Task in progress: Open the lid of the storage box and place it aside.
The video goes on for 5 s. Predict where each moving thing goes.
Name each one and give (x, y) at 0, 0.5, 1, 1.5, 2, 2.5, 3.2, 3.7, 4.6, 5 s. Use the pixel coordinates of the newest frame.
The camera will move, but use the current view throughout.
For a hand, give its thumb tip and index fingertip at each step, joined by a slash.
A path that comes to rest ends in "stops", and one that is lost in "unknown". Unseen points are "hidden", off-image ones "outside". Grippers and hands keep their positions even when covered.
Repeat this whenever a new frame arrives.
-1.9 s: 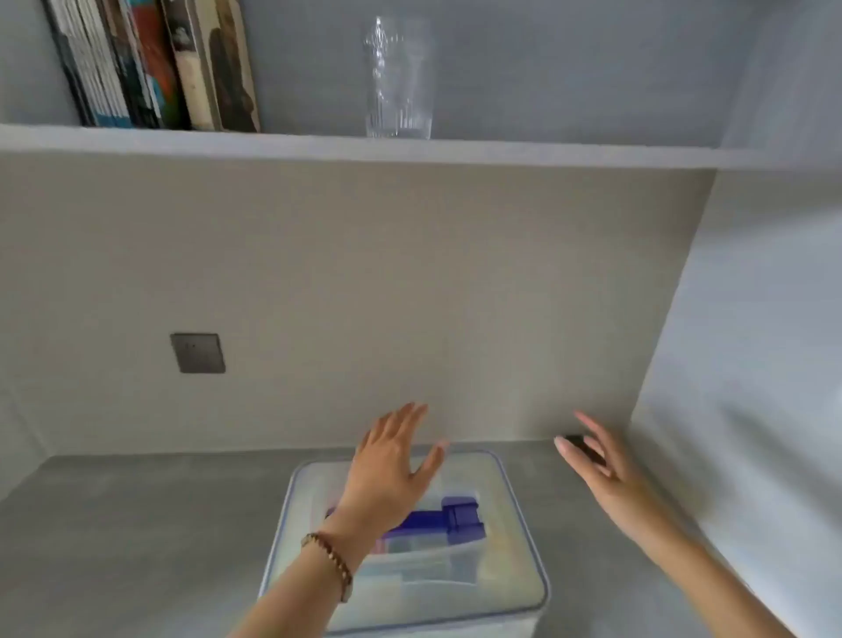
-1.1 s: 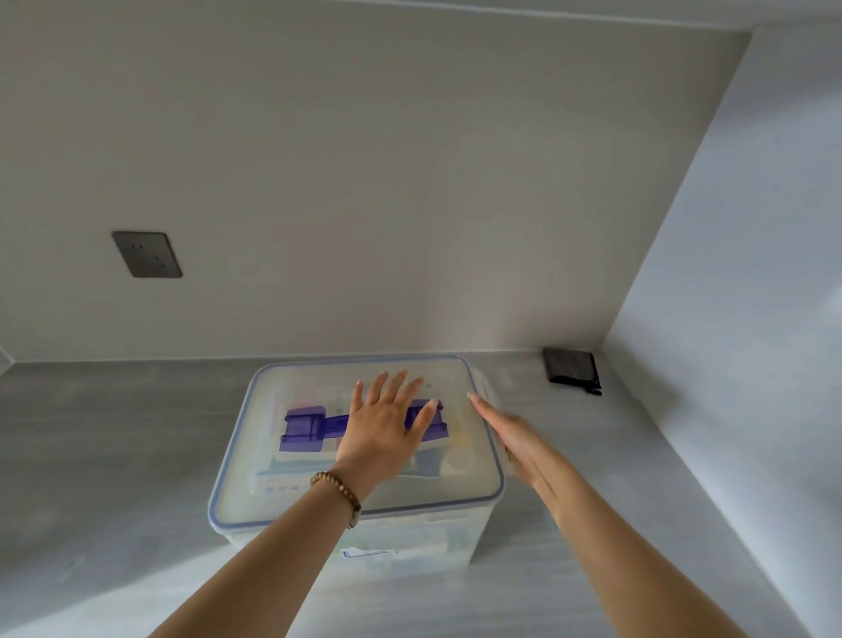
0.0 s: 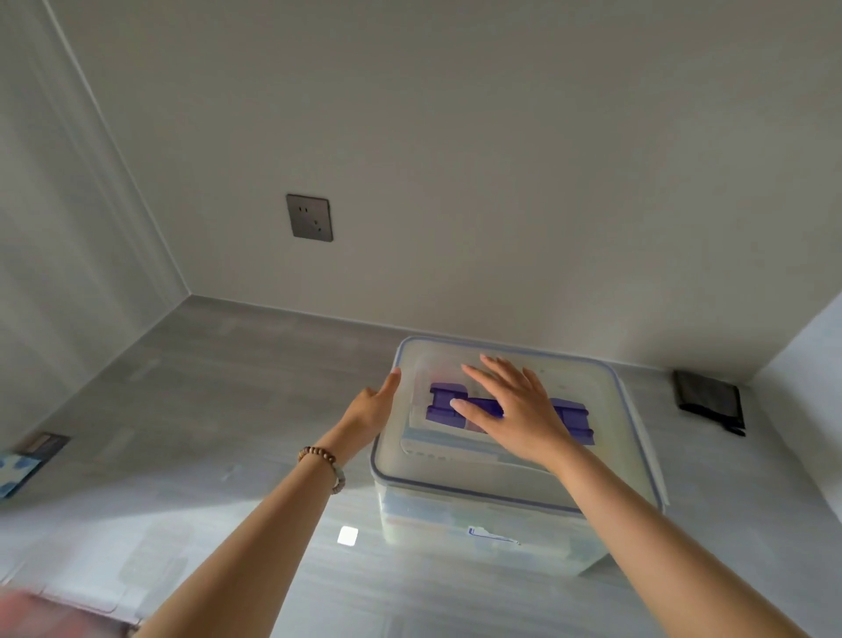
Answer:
clear lid with purple handle: (513, 421) (507, 420) (507, 420) (502, 421) (509, 418) (511, 398) (508, 417) (506, 422) (589, 375) (829, 468)
left hand: (401, 366)/(400, 408) (426, 362)/(402, 328) (471, 418)/(484, 387) (468, 415)/(478, 382) (449, 393)/(392, 357) (432, 348)/(379, 362) (457, 364)/(412, 330) (469, 367)/(441, 336) (508, 312)/(460, 311) (728, 397)/(650, 361)
right hand: (459, 403)/(461, 362) (478, 399)/(489, 369) (512, 489)/(553, 537) (515, 482)/(526, 519) (595, 408)/(641, 419) (611, 372)/(649, 381) (548, 349)/(572, 344) (479, 338)/(525, 338) (689, 352)/(694, 356) outside

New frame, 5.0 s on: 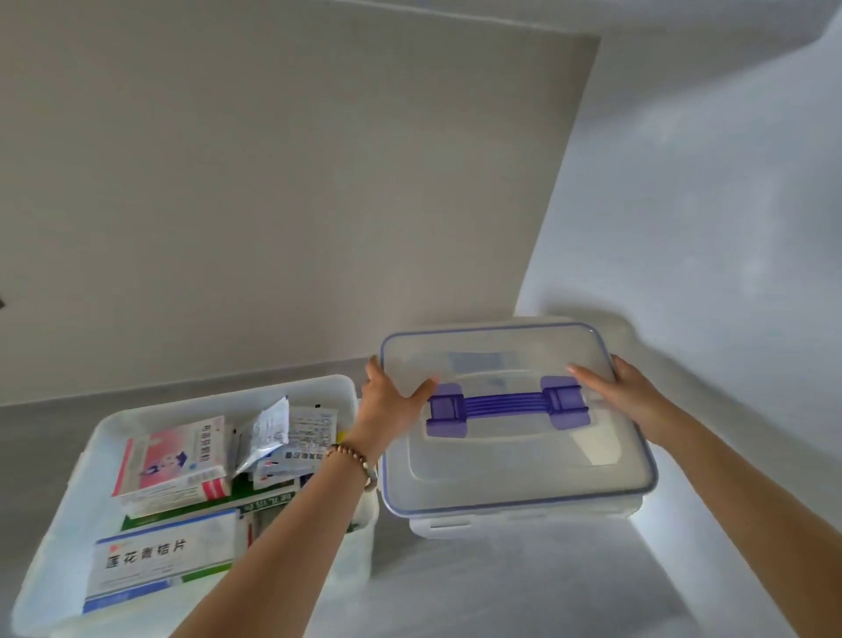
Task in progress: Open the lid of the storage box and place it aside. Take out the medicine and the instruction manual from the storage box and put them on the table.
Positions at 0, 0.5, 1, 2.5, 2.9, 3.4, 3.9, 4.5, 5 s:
clear lid with purple handle: (510, 413) (492, 459) (477, 472) (477, 464) stops
bunch of white medicine sachets: (289, 441) (289, 441) (289, 441) (281, 438) (284, 439) (280, 439) (279, 425) (430, 382) (300, 397)
left hand: (436, 378)/(384, 360) (443, 430)/(372, 419) (440, 457)/(407, 432) (224, 462)/(246, 438) (214, 464)/(249, 439) (223, 462)/(252, 443) (221, 446)/(218, 415) (409, 363)/(407, 368) (225, 390)/(236, 383)
right hand: (567, 365)/(570, 363) (530, 420)/(539, 404) (504, 444)/(506, 418) (270, 425)/(336, 408) (275, 435)/(339, 402) (268, 434)/(312, 405) (279, 421)/(306, 394) (427, 376)/(420, 365) (290, 402)/(300, 405)

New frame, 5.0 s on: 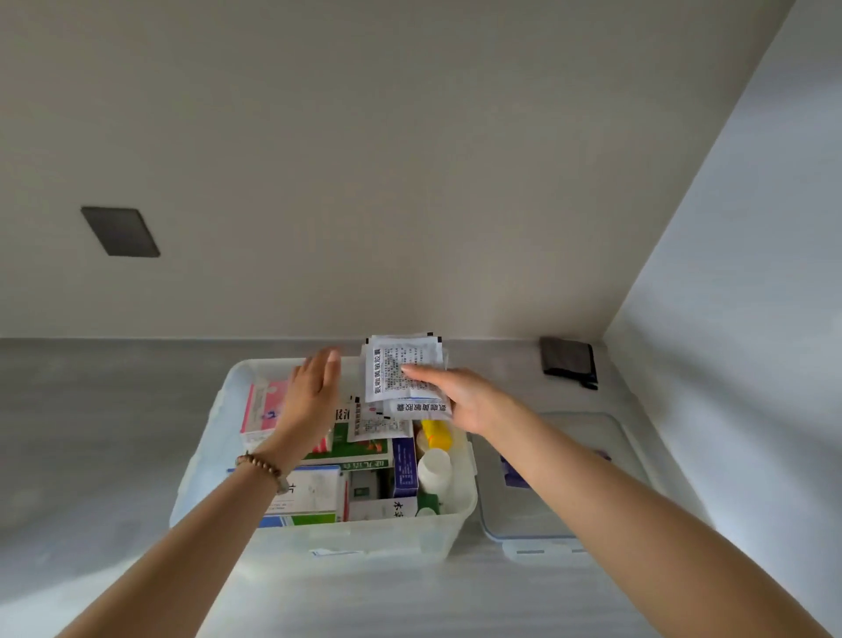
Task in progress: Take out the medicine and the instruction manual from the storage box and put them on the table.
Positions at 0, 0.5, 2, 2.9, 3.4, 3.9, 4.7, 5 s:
bunch of white medicine sachets: (405, 372) (381, 402) (560, 536) (509, 542) (521, 545) (513, 553) stops
pink and white medicine boxes: (272, 409) (272, 409) (272, 409) (272, 409) (272, 409) (272, 409) (291, 409) (288, 409)
left hand: (335, 354)/(342, 349) (343, 411)/(346, 383) (559, 531)/(539, 530) (503, 532)/(485, 533) (524, 508)/(485, 485) (476, 378)/(454, 335) (250, 408)/(256, 392) (251, 407)/(257, 390)
right hand: (394, 375)/(399, 379) (360, 396)/(390, 395) (565, 535)/(559, 538) (516, 537)/(528, 541) (538, 515)/(548, 519) (511, 393)/(525, 357) (296, 400)/(316, 423) (298, 401)/(301, 418)

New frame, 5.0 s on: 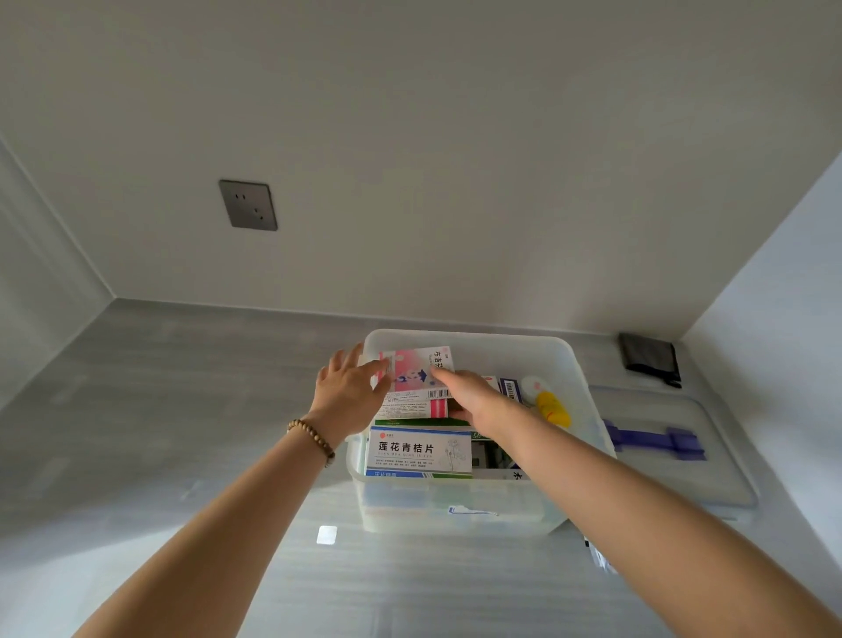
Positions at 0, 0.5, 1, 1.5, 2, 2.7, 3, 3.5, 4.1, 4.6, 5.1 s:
pink and white medicine boxes: (414, 378) (459, 343) (735, 401) (722, 531) (716, 550) (720, 577) stops
large green and white medicine box: (434, 421) (434, 421) (434, 421) (434, 421) (434, 421) (434, 421) (451, 405) (439, 402) (441, 397) (511, 353) (794, 444)
left hand: (391, 372)/(388, 358) (436, 341)/(417, 324) (724, 387)/(707, 377) (721, 533)/(711, 520) (710, 527)/(688, 521) (510, 366)/(492, 328) (440, 407)/(421, 362) (438, 429)/(423, 400) (442, 428)/(422, 397) (470, 357)/(444, 319) (737, 427)/(693, 379)
right hand: (428, 371)/(427, 387) (473, 341)/(469, 342) (775, 406)/(744, 395) (760, 544)/(737, 526) (758, 549)/(741, 532) (559, 376)/(560, 347) (487, 391)/(485, 407) (485, 401)/(489, 420) (481, 389)/(475, 405) (568, 359)/(561, 364) outside/(834, 446)

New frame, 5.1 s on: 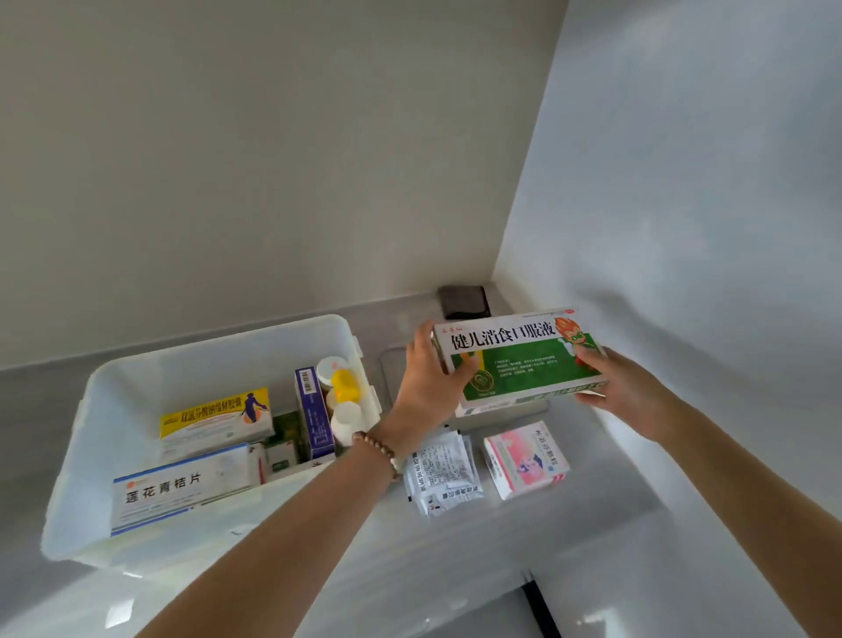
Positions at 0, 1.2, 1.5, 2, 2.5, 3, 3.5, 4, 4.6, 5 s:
large green and white medicine box: (518, 358) (533, 441) stops
white, blue and green medicine boxes: (182, 487) (182, 487) (182, 487) (182, 487) (173, 491) (177, 483) (307, 389) (483, 495) (419, 544) (418, 544)
left hand: (473, 358)/(441, 323) (491, 389)/(461, 363) (392, 344)/(377, 316) (134, 445)/(125, 408) (139, 448)/(140, 423) (144, 449)/(141, 428) (266, 368)/(278, 353) (452, 467)/(441, 460) (393, 529)/(390, 562) (392, 526)/(383, 557)
right hand: (571, 349)/(559, 347) (556, 380)/(561, 359) (448, 333)/(444, 305) (215, 418)/(231, 408) (199, 479)/(204, 458) (199, 478)/(199, 454) (350, 351)/(339, 344) (507, 473)/(502, 469) (437, 523)/(442, 534) (435, 524)/(442, 540)

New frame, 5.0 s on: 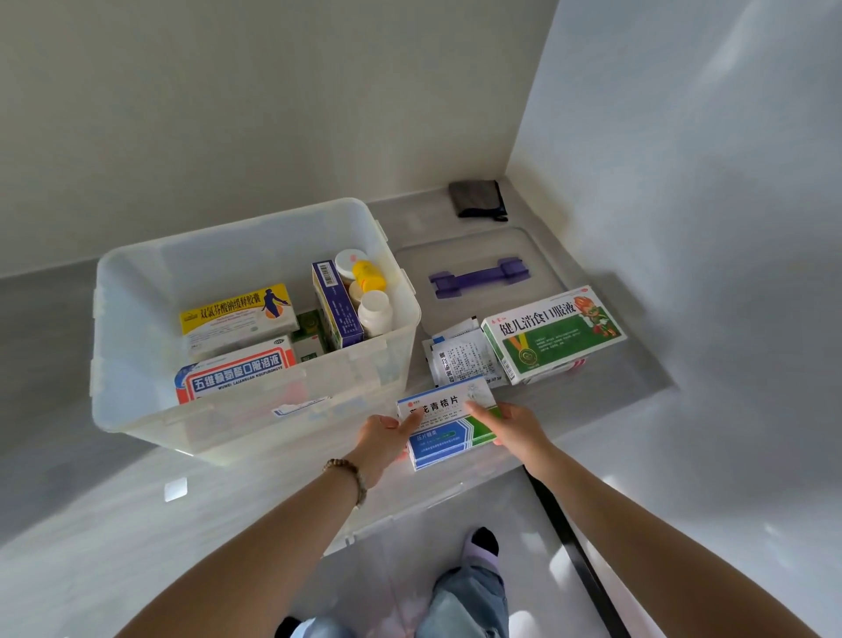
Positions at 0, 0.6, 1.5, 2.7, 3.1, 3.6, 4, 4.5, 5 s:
red and white medicine box: (236, 372) (236, 372) (236, 372) (187, 293) (189, 381) (287, 523) (289, 503) (277, 513) (277, 513)
left hand: (422, 409)/(414, 436) (436, 357)/(421, 358) (171, 319)/(135, 285) (148, 299)/(99, 251) (112, 350)/(126, 320) (244, 490)/(229, 507) (253, 477)/(247, 487) (211, 479)/(191, 462) (53, 405)/outside
right hand: (464, 404)/(471, 418) (490, 364)/(496, 351) (244, 326)/(262, 323) (226, 234)/(245, 268) (251, 288)/(260, 321) (327, 479)/(336, 467) (318, 457)/(328, 447) (322, 467)/(335, 427) (212, 383)/(191, 318)

